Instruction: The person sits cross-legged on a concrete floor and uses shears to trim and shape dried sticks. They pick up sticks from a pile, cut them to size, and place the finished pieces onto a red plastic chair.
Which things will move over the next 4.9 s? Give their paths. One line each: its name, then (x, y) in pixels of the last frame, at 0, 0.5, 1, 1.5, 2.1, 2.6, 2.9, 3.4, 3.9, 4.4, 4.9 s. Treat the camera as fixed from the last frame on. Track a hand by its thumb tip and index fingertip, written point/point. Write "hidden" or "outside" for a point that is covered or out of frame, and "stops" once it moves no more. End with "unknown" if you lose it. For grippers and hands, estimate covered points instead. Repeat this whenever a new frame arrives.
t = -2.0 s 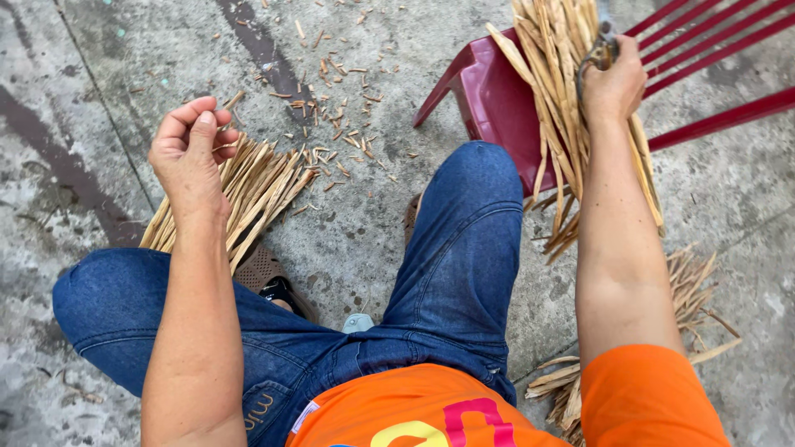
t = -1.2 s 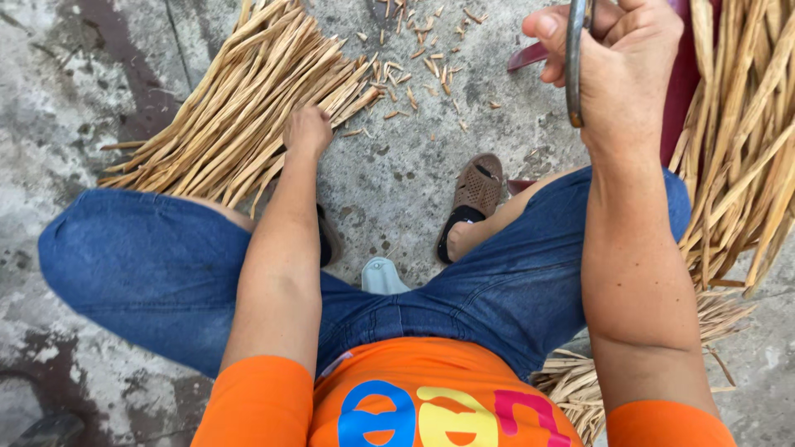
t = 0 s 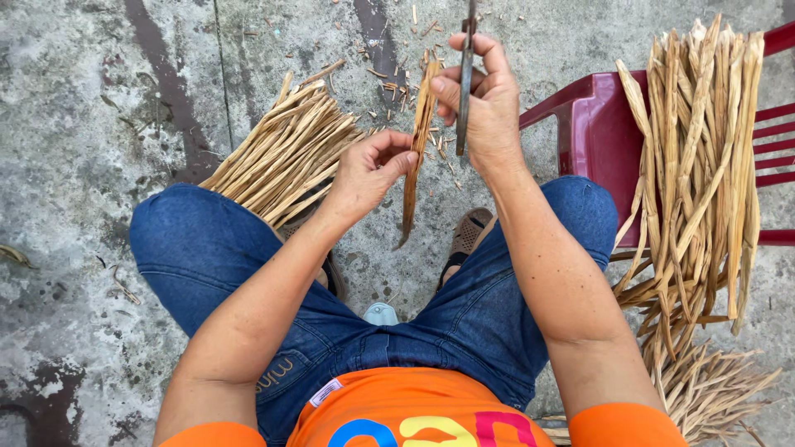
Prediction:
metal shears: (467, 68) (444, 86) (409, 111) (397, 121) (392, 121) (414, 118) (410, 117) (407, 117) (405, 126) (398, 127) (396, 129)
dried brown stick: (416, 149) (405, 165) (381, 138) (382, 143) (383, 146) (381, 147) (380, 141) (382, 149) (380, 141) (385, 145) (386, 144)
left hand: (415, 151)/(418, 139) (400, 128)/(401, 124) (361, 102)/(361, 92) (361, 102)/(359, 85) (361, 103)/(360, 89) (361, 103)/(361, 87) (360, 101)/(361, 87) (365, 103)/(368, 90) (358, 98)/(362, 89) (359, 99)/(361, 105) (360, 101)/(363, 101)
right hand: (433, 82)/(456, 42) (412, 102)/(427, 60) (382, 150)/(407, 91) (376, 161)/(396, 101) (375, 163)/(397, 108) (383, 150)/(404, 105) (386, 148)/(400, 104) (384, 148)/(393, 112) (380, 163)/(405, 102) (375, 166)/(400, 104) (373, 168)/(402, 111)

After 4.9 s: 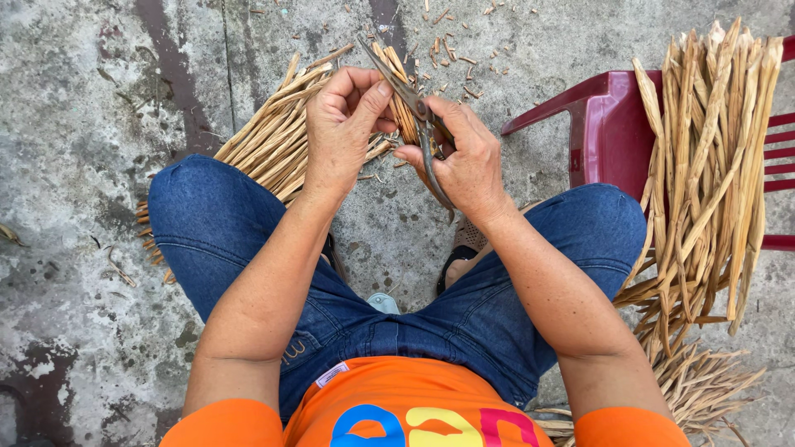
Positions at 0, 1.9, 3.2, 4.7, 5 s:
metal shears: (421, 117) outside (538, 95) (503, 82) (547, 78)
dried brown stick: (409, 132) outside hidden hidden hidden
thick dried golden stick: hidden hidden hidden (439, 134) (474, 129)
pale dried stick: hidden hidden hidden (431, 124) (354, 79)
left hand: (385, 86)/(388, 86) (372, 68)/(375, 59) (351, 175)/(354, 167) (424, 136)/(418, 130) (350, 93)/(345, 80)
right hand: (395, 156)/(428, 98) outside (514, 119)/(539, 78) (475, 95)/(493, 61) (516, 81)/(536, 55)

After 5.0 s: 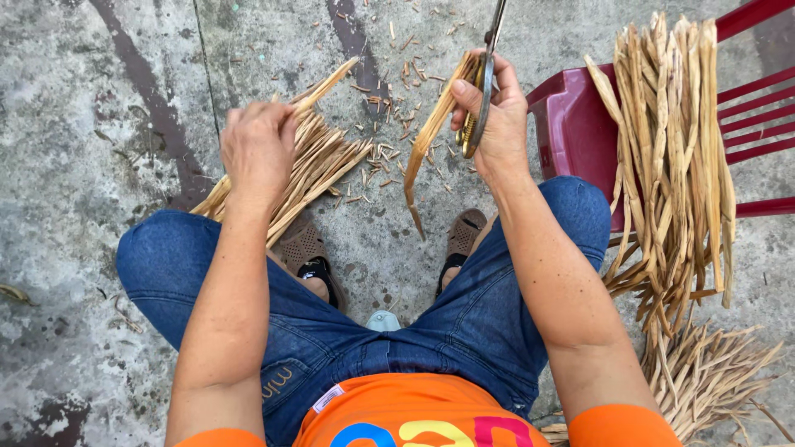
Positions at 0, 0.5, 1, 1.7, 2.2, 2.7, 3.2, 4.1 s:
metal shears: (484, 77) (416, 102) (415, 126) (412, 145) (406, 138) (401, 152) (407, 144) (398, 157)
thick dried golden stick: (425, 134) (389, 162) (371, 133) (378, 154) (360, 139) (348, 147) (377, 161) (381, 181)
left hand: (303, 115)/(296, 104) (389, 143)/(386, 114) (368, 126)/(363, 108) (364, 123)/(364, 112) (340, 121)/(344, 110) (339, 115)/(339, 110) (373, 127)/(368, 123) (361, 122)/(361, 126)
right hand: (455, 83)/(471, 57) (397, 135)/(408, 87) (395, 176)/(418, 108) (392, 181)/(405, 119) (384, 193)/(403, 120) (399, 192)/(387, 135) (385, 190)/(403, 124) (380, 194)/(393, 142)

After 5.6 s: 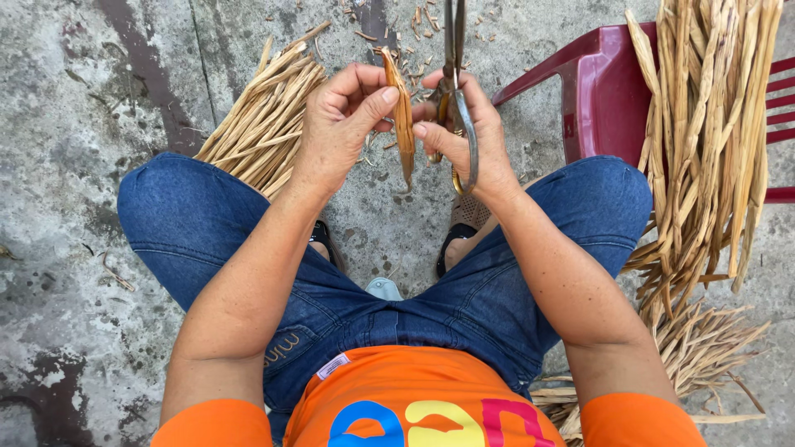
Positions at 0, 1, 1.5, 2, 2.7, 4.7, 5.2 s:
metal shears: (453, 97) (428, 109) (418, 115) (419, 112) (427, 103) hidden (764, 110)
left hand: (392, 91)/(396, 87) (382, 83)/(380, 76) (378, 81)/(378, 83) (386, 87)/(388, 83) (383, 85)/(385, 76) (335, 60)/(334, 48) (314, 59)/(316, 49)
right hand: (412, 130)/(427, 86) (398, 149)/(427, 84) (393, 153)/(418, 96) (392, 151)/(421, 94) (401, 137)/(416, 89) unknown

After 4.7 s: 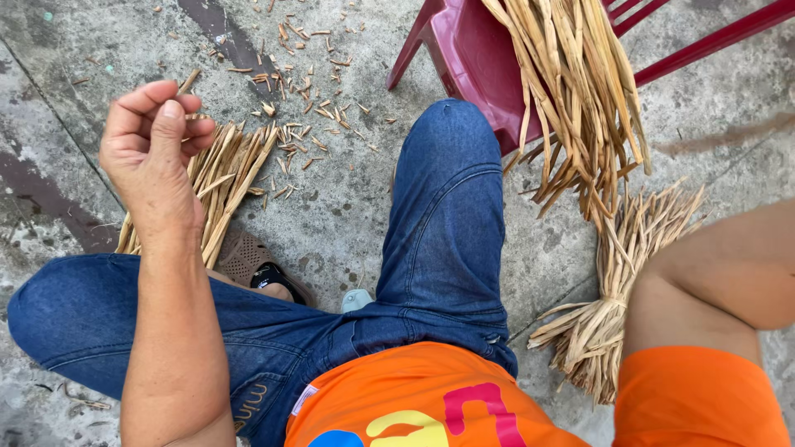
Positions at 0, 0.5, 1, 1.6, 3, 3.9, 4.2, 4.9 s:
metal shears: hidden (600, 3) (481, 24) (311, 54) (251, 101) (251, 124) (247, 129) (260, 124)
dried stick with bent tail: hidden hidden hidden hidden (264, 179) (249, 171) stops
left hand: (174, 102)/(168, 91) (160, 108)/(158, 98) (185, 129)/(188, 127) (241, 192)/(235, 185) (241, 135)/(239, 118) (189, 125)/(187, 116) stops

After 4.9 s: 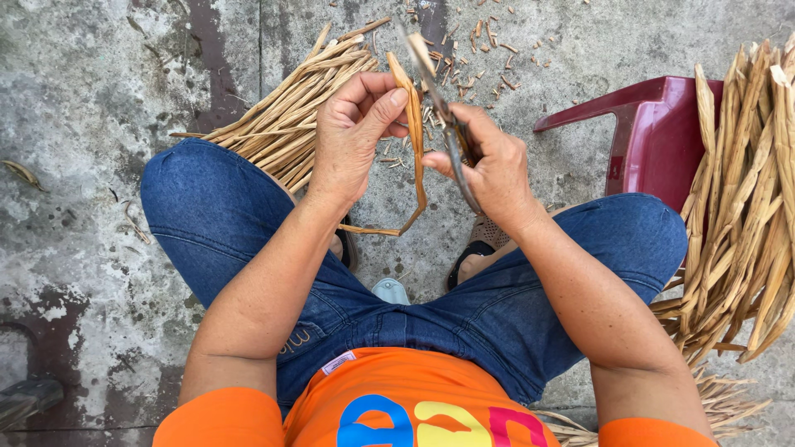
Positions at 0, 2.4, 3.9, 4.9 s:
metal shears: (447, 122) hidden (489, 126) (404, 145)
thin dried stick: hidden hidden (369, 133) (391, 159)
left hand: (397, 96)/(402, 87) (341, 74)/(344, 72) (357, 111)/(366, 102) (384, 155)/(391, 143)

